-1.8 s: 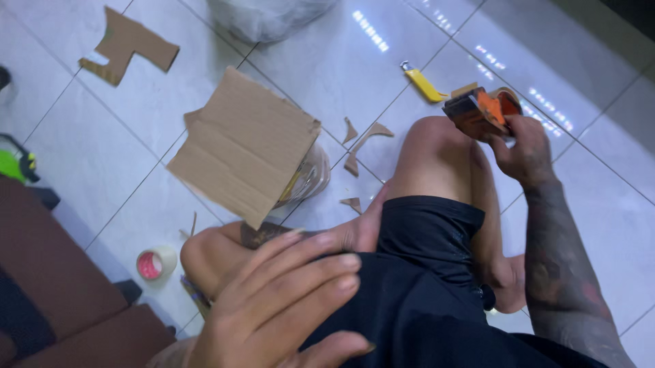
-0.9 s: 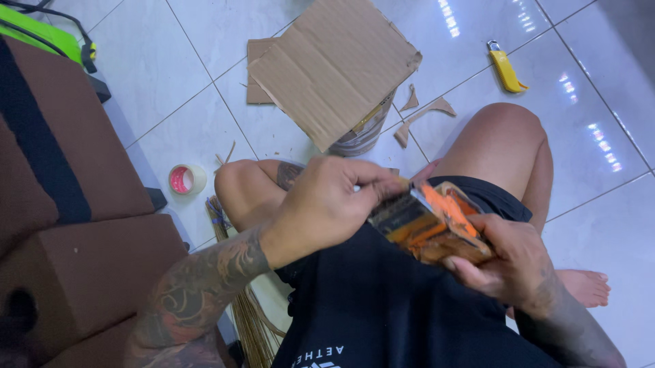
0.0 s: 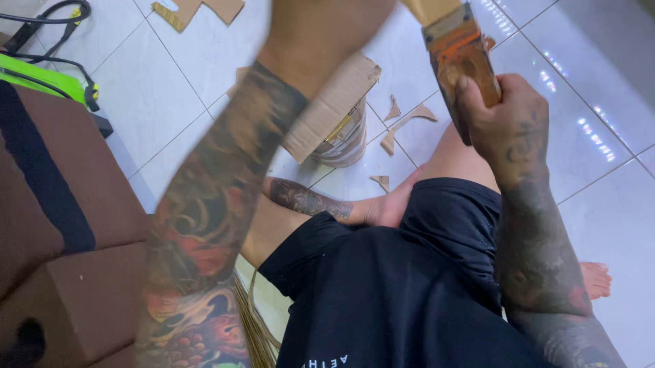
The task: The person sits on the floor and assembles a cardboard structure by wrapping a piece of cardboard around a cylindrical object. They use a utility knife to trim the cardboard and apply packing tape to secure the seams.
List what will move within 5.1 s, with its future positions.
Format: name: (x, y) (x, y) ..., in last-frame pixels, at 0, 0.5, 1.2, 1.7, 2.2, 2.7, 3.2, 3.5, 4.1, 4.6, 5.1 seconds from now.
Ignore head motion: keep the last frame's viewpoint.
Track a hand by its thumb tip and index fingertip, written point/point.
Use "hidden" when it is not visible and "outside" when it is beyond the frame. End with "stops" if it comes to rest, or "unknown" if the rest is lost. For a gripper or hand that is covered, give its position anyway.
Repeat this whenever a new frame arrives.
orange tape dispenser with brown tape roll: (463, 66) (453, 67) (444, 67) stops
square cardboard sheet: (330, 102) (330, 102) (330, 102) (330, 102) (330, 102) (330, 102) (330, 102) (330, 102) (318, 68) stops
strip of brown packing tape: (430, 8) outside (436, 95) (360, 75) (344, 99) (346, 103) (347, 114) (351, 116) (346, 126) (345, 124) (340, 118)
left hand: (446, 53)/(440, 38) (527, 93)/(547, 51) (434, 87)/(424, 61) (318, 27)/(316, 23) (302, 67)/(300, 57) (314, 66)/(297, 65) (314, 77)/(289, 64) (316, 81)/(281, 44) (328, 70)/(262, 19) (333, 71)/(272, 28) (337, 67)/(280, 36)
right hand: (464, 81)/(485, 91) (434, 46)/(455, 54) (502, 50)/(433, 53) (419, 127)/(418, 130) (389, 140)/(394, 141) (399, 139)/(401, 144) (393, 148)/(396, 151) (399, 150)/(401, 153) (383, 156)/(387, 158) (389, 158)/(391, 160) (375, 147)/(374, 150)

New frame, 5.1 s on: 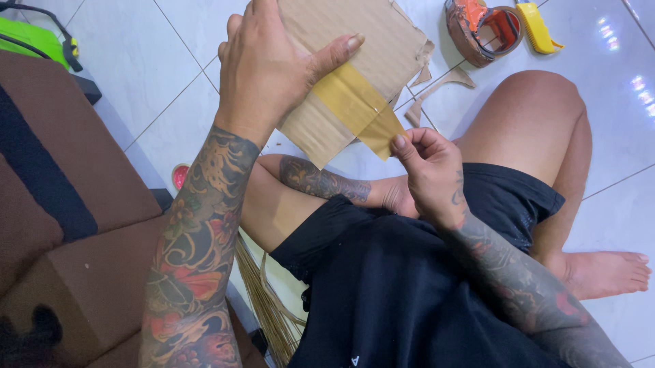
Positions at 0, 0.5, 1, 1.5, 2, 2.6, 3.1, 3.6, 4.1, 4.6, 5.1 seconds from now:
yellow utility knife: (537, 26) (537, 26) (537, 26) (537, 26) (537, 26) (537, 26) (537, 26) (522, 37) (549, 35) (422, 42) (403, 63)
square cardboard sheet: (340, 70) (344, 76) (342, 75) (336, 72) (333, 67) (347, 68) (339, 57) (349, 60) (348, 53) (360, 39) (350, 35)
cardboard-wrapped cylinder: hidden hidden hidden hidden hidden (373, 105) (365, 91) (386, 91) (386, 89) (381, 65) (383, 60)
strip of brown packing tape: (358, 107) (356, 106) (354, 108) (350, 119) (348, 115) (332, 120) (310, 108) (326, 124) (330, 129) (348, 103) (343, 95)
left hand: (359, 48)/(287, 3) (362, 58)/(290, 6) (364, 63)/(289, 6) (360, 68)/(284, 9) (362, 71)/(290, 4) (352, 79)/outside (321, 88)/outside (356, 100)/(363, 45) (346, 81)/(351, 9) (350, 62)/outside (337, 47)/(338, 1)
right hand: (397, 139)/(395, 141) (384, 133)/(382, 137) (383, 130)/(406, 128) (332, 186)/(383, 134) (333, 180)/(378, 133) (367, 142)/(400, 73) (359, 157)/(382, 86) (531, 44)/(561, 26) (565, 22)/(558, 17) (442, 55)/(420, 67) (405, 74)/(373, 58)

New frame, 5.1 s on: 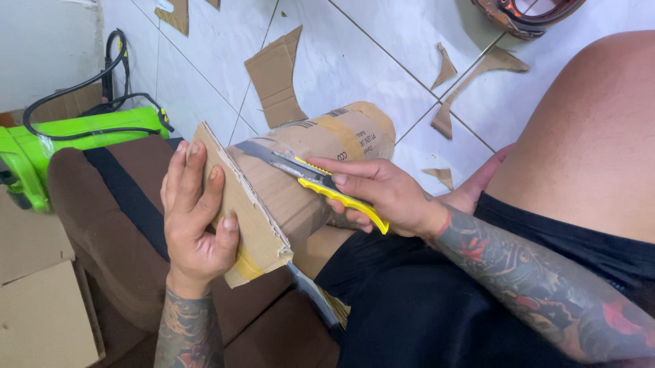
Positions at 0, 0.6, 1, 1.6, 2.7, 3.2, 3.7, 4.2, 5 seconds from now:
yellow utility knife: (319, 182) (312, 184) (313, 188) (314, 186) (327, 204) (323, 207) (333, 218) (339, 220) (325, 230)
square cardboard sheet: (233, 206) (243, 204) (241, 206) (239, 204) (247, 206) (241, 205) (233, 209) stops
cardboard-wrapped cylinder: (317, 158) (324, 160) (321, 164) (316, 175) (328, 191) (318, 192) (307, 205) (301, 207) (297, 208)
strip of brown packing tape: (244, 266) (252, 257) (250, 259) (245, 258) (250, 259) (244, 256) (246, 257) (250, 251) (243, 252)
left hand: (233, 212)/(222, 163) (239, 205)/(232, 181) (243, 206)/(229, 179) (241, 206)/(226, 175) (240, 204)/(230, 173) (243, 202)/(229, 173) (240, 205)/(226, 174) (243, 206)/(229, 176) (239, 203)/(223, 172)
right hand: (336, 179)/(306, 160) (333, 184)/(309, 174) (333, 192)/(312, 172) (332, 190)/(313, 175) (339, 201)/(318, 183) (348, 212)/(332, 193) (355, 222)/(339, 203) (356, 228)/(341, 209) (352, 238)/(338, 219)

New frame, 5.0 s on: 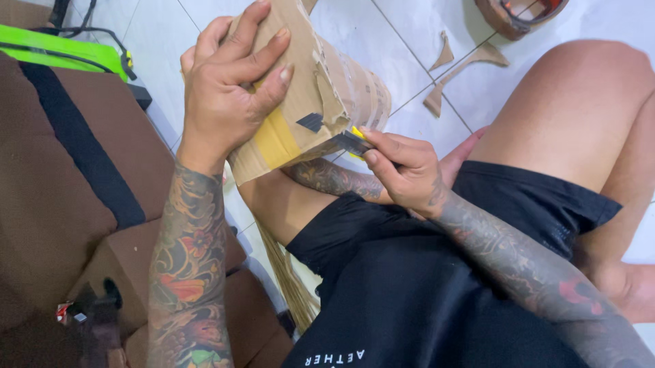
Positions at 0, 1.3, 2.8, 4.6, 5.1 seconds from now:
orange tape dispenser with brown tape roll: (520, 12) (520, 12) (489, 26) (455, 8) outside
yellow utility knife: (354, 142) (388, 160) outside stops
square cardboard sheet: (278, 92) (270, 101) (253, 94) stops
cardboard-wrapped cylinder: (353, 94) (360, 109) (351, 134) stops
left hand: (292, 80)/(288, 42) (293, 88)/(289, 53) (375, 294)/(365, 252) (376, 34)/(358, 27) unknown
right hand: (375, 158)/(369, 134) (410, 165)/(406, 142) (502, 68)/(517, 48) (449, 35)/(496, 36) unknown

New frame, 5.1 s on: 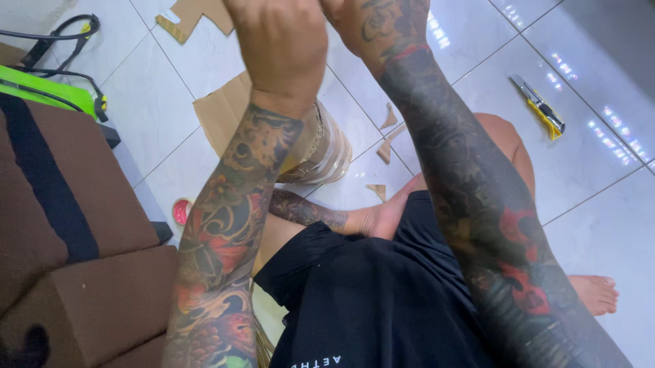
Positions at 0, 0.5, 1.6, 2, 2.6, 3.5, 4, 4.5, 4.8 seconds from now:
orange tape dispenser with brown tape roll: (450, 46) (468, 50) (451, 50) stops
square cardboard sheet: (246, 123) (246, 123) (246, 123) (246, 123) (246, 123) (246, 123) (246, 123) (268, 48) (273, 46)
cardboard-wrapped cylinder: (322, 151) (322, 151) (322, 151) (322, 151) (322, 151) (322, 151) (322, 151) (329, 123) (329, 120)
strip of brown packing tape: hidden hidden (307, 73) (313, 75) (312, 90) (321, 92) (324, 94) (316, 95) (315, 96)

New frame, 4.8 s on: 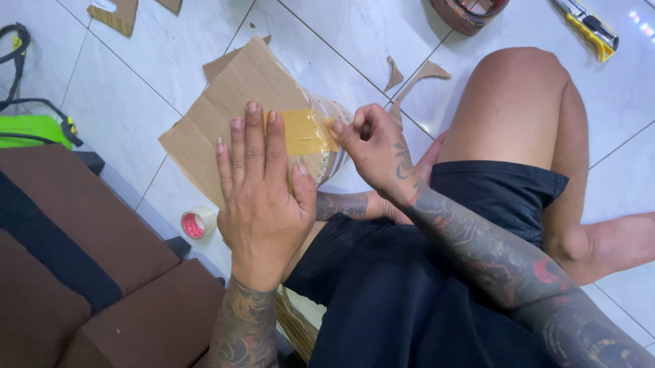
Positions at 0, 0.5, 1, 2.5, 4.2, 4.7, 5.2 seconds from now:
yellow utility knife: (587, 26) (587, 26) (587, 26) (587, 26) hidden (270, 110) (300, 38)
square cardboard sheet: (244, 121) (248, 122) (249, 127) (252, 136) (173, 132) (147, 90) (159, 58)
cardboard-wrapped cylinder: (330, 133) (334, 136) (329, 127) (324, 129) (272, 143) (245, 138) (264, 120)
strip of brown packing tape: hidden hidden hidden hidden (195, 179) (171, 150) (172, 118)
strip of brown packing tape: (309, 131) (304, 128) (307, 132) (300, 137) (210, 161) (181, 123) (187, 98)
left hand: (298, 168)/(270, 112) (301, 168)/(271, 112) (304, 171)/(276, 115) (304, 171)/(258, 119) (162, 130)/(129, 102) (134, 82)/(130, 88) (205, 106)/(150, 63)
right hand: (342, 118)/(357, 120) (396, 159)/(390, 84) (365, 170)/(337, 119) (341, 192)/(342, 120) unknown

